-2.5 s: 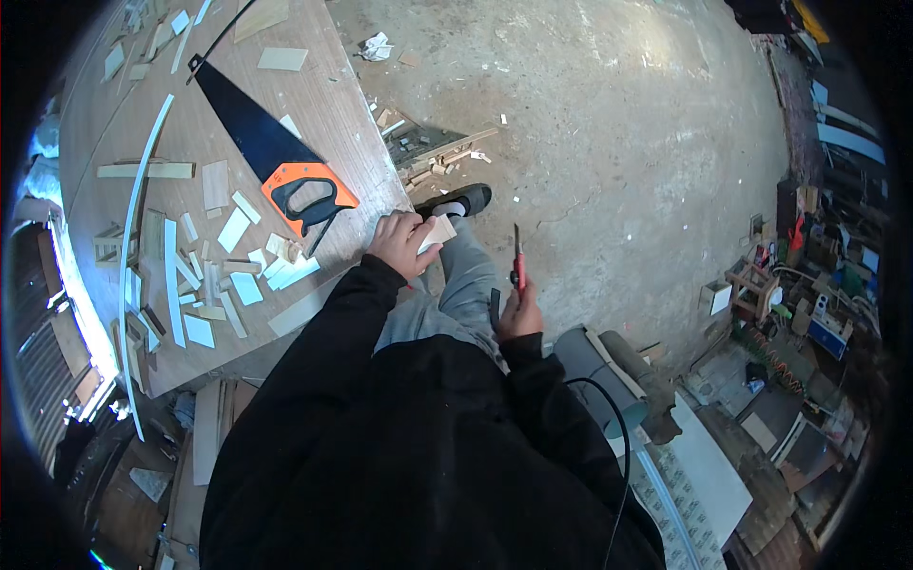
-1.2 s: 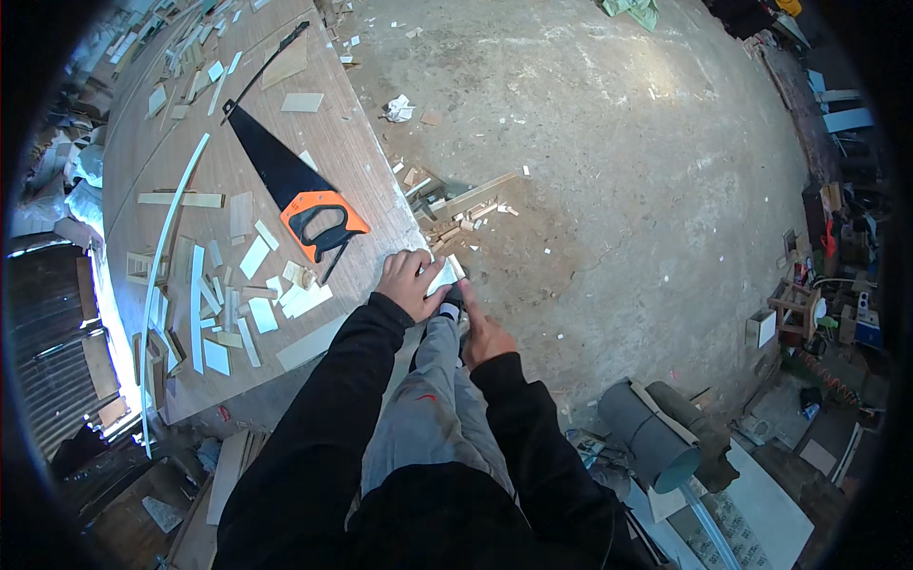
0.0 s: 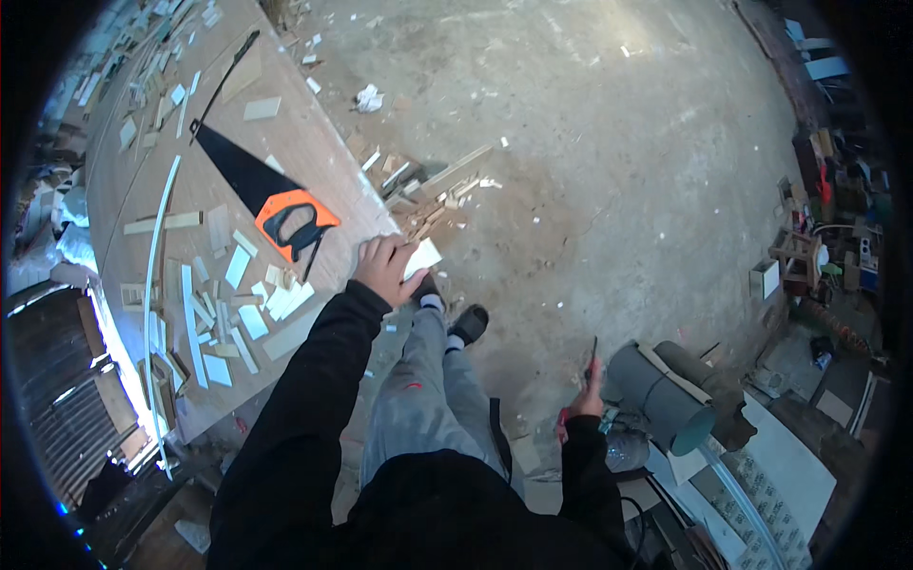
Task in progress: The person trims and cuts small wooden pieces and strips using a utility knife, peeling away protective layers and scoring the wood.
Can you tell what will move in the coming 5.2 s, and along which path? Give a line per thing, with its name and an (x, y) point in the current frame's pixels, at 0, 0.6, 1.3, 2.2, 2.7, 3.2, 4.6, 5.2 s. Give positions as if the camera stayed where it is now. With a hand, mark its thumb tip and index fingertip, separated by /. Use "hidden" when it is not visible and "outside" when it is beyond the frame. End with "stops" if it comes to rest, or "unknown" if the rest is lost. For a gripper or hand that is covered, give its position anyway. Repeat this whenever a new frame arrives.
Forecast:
red utility knife: (589, 373) (597, 355) (539, 441) (562, 467) (561, 468) (630, 465) (675, 501) (571, 548)
white-faced plywood strip: (405, 266) (424, 291) (459, 404) (465, 449) (467, 476) (457, 530) (434, 562) (489, 558)
left hand: (423, 274)/(414, 243) (434, 298)/(428, 267) (450, 412)/(488, 402) (498, 469)/(478, 396) (495, 489)/(476, 428) (494, 545)/(481, 483) outside/(477, 541) outside/(501, 546)
right hand: (582, 394)/(596, 367) (588, 379)/(602, 352) (565, 450)/(556, 452) (575, 470)/(581, 483) (577, 470)/(578, 486) (616, 475)/(648, 466) (624, 528)/(652, 492) (539, 548)/(551, 555)

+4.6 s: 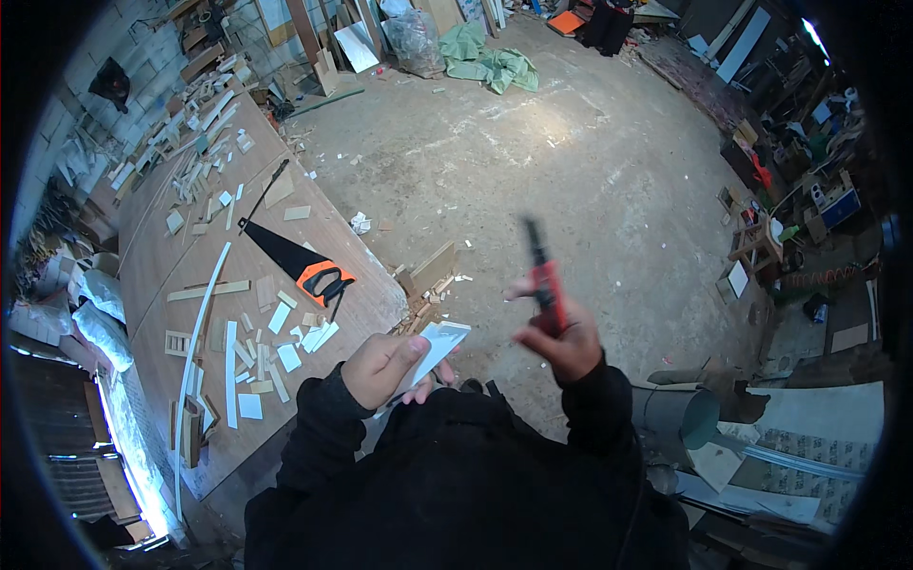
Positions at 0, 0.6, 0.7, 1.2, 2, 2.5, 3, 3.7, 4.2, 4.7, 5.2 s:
red utility knife: (546, 288) (503, 346) (507, 353) (520, 363) (581, 281) (458, 363) (454, 351) (483, 342) (511, 333) (506, 334) (571, 272)
white-faced plywood strip: (417, 366) (451, 360) (455, 361) (461, 361) (387, 347) (399, 334) (394, 330) (428, 324) (417, 317) (433, 334) (462, 326)
left hand: (418, 335)/(446, 369) (446, 360)/(463, 369) (448, 371)/(467, 356) (453, 370)/(474, 356) (373, 334)/(417, 317) (397, 368)/(420, 309) (404, 359)/(403, 311) (434, 358)/(434, 314) (397, 332)/(439, 316) (443, 339)/(447, 310) (469, 363)/(473, 311)
right hand: (525, 314)/(529, 289) (485, 358)/(488, 344) (492, 360)/(492, 347) (492, 359)/(497, 346) (566, 305)/(575, 286) (476, 385)/(463, 336) (475, 374)/(463, 334) (502, 364)/(490, 323) (534, 353)/(526, 307) (527, 360)/(523, 314) (576, 291)/(579, 258)

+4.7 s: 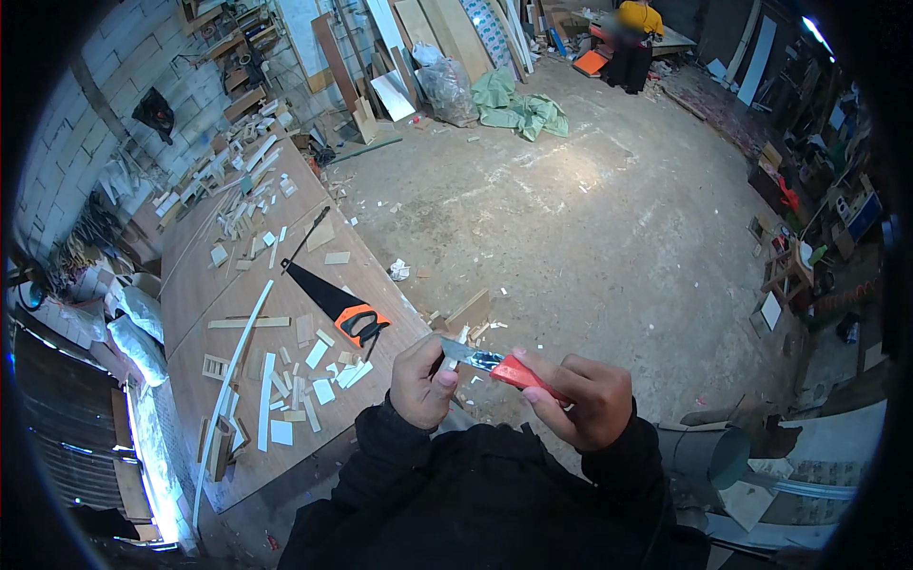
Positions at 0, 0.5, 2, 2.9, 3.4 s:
red utility knife: (511, 372) (576, 315) (511, 322) (373, 257) (413, 214)
white-faced plywood strip: (448, 370) (469, 363) (443, 382) (360, 274) (360, 249)
left hand: (453, 373)/(464, 351) (468, 393)/(484, 351) (472, 388)/(472, 360) (323, 233)/(393, 230) (315, 224)/(386, 214)
right hand: (530, 396)/(525, 354) (580, 333)/(583, 302) (500, 353)/(498, 341) (389, 288)/(368, 241) (422, 254)/(417, 215)

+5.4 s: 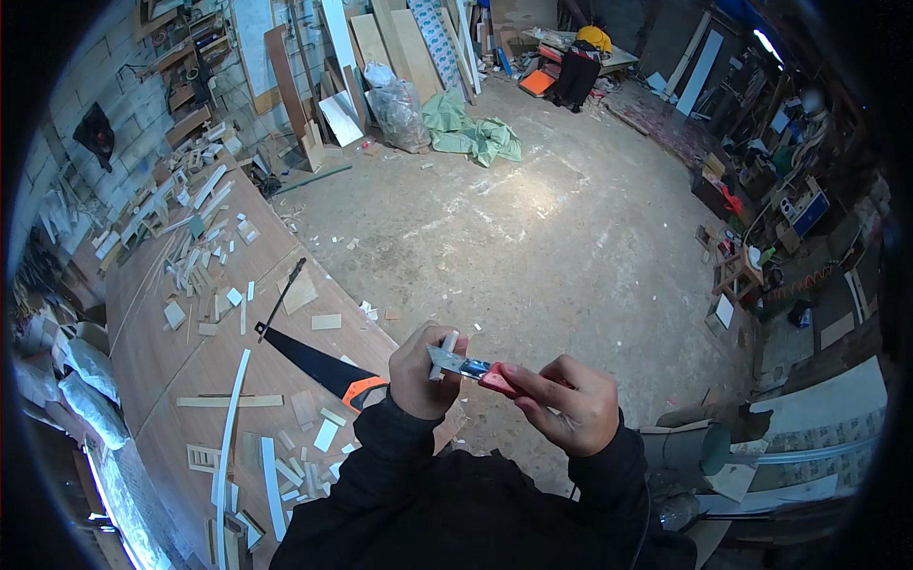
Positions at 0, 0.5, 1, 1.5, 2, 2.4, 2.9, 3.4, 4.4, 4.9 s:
red utility knife: (495, 376) (499, 380) (539, 334) (529, 402) (573, 425) (598, 364) (596, 460) (635, 453) (640, 435) (638, 428)
white-faced plywood strip: (441, 363) (444, 364) (449, 384) (473, 372) (499, 400) (523, 444) (516, 460) (526, 471) (488, 456) (492, 448)
left hand: (459, 342)/(454, 338) (460, 347)/(457, 337) (470, 357)/(468, 353) (491, 358)/(484, 356) (526, 387)/(530, 375) (549, 412)/(544, 414) (540, 438)/(533, 438) (569, 450)/(577, 415) (559, 447)/(586, 410) (561, 441)/(581, 407)
right hand: (519, 400)/(509, 366) (522, 401)/(515, 368) (550, 358)/(549, 326) (550, 424)/(547, 393) (590, 444)/(593, 413) (614, 387)/(616, 363) (614, 465)/(612, 441) (646, 460)/(648, 438) (649, 439)/(652, 426) (645, 434)/(650, 418)

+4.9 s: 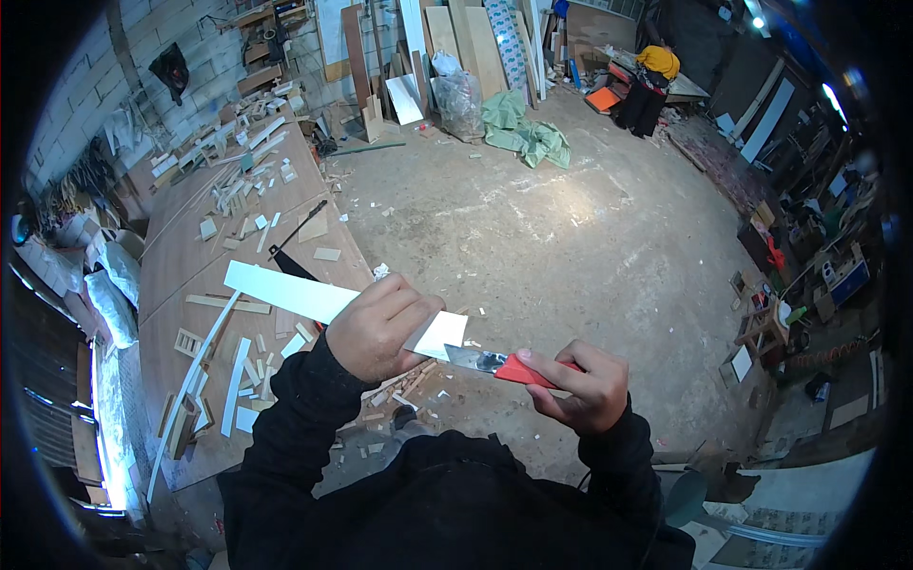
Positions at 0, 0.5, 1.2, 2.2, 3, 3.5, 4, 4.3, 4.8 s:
red utility knife: (516, 369) (536, 313) (519, 394) (495, 313) (445, 306) (347, 274) (271, 291) (275, 292) (359, 241)
white-faced plywood strip: (345, 309) (360, 323) (363, 324) (411, 350) (336, 323) (263, 310) (238, 296) (240, 302) (246, 304)
left hand: (428, 349)/(439, 306) (420, 360)/(436, 328) (430, 362)/(445, 328) (424, 347)/(426, 334) (345, 274)/(373, 289) (263, 256)/(291, 273) (250, 286)/(250, 279) (253, 289)/(245, 280) (262, 288)/(253, 287)
right hand: (534, 388)/(525, 354) (551, 344)/(555, 311) (532, 414)/(528, 379) (526, 336)/(534, 310) (449, 322)/(453, 289) (352, 286)/(350, 268) (286, 309)/(273, 274) (293, 306)/(276, 272) (361, 254)/(359, 223)

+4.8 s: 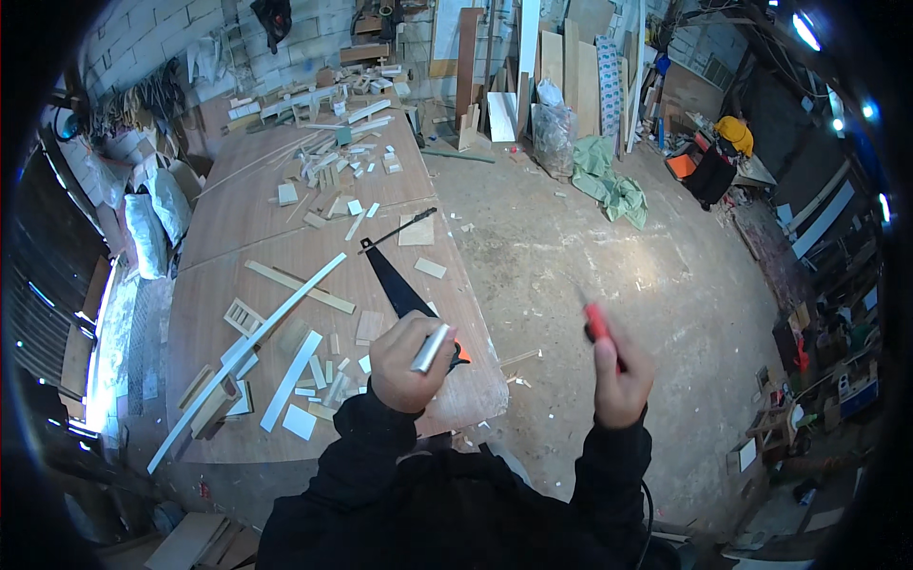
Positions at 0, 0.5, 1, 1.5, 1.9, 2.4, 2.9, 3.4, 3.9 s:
red utility knife: (598, 323) (584, 447) (698, 425) (663, 512) (596, 477) (591, 340) (479, 355) (457, 333) (436, 360)
white-faced plywood strip: (429, 349) (523, 434) (593, 495) (588, 491) (526, 477) (409, 392) (414, 401) (451, 424) (438, 452)
left hand: (455, 335)/(446, 333) (549, 410)/(541, 409) (615, 486)/(602, 491) (609, 486)/(605, 480) (544, 460)/(548, 455) (437, 384)/(431, 393) (444, 368)/(445, 374) (453, 350)/(459, 361) (435, 425)/(433, 433)
right hand: (596, 338)/(603, 305) (598, 467)/(606, 435) (694, 442)/(699, 424) (667, 524)/(677, 498) (605, 495)/(611, 465) (575, 358)/(574, 339) (467, 364)/(460, 349) (460, 344)/(449, 336) (448, 367)/(447, 365)

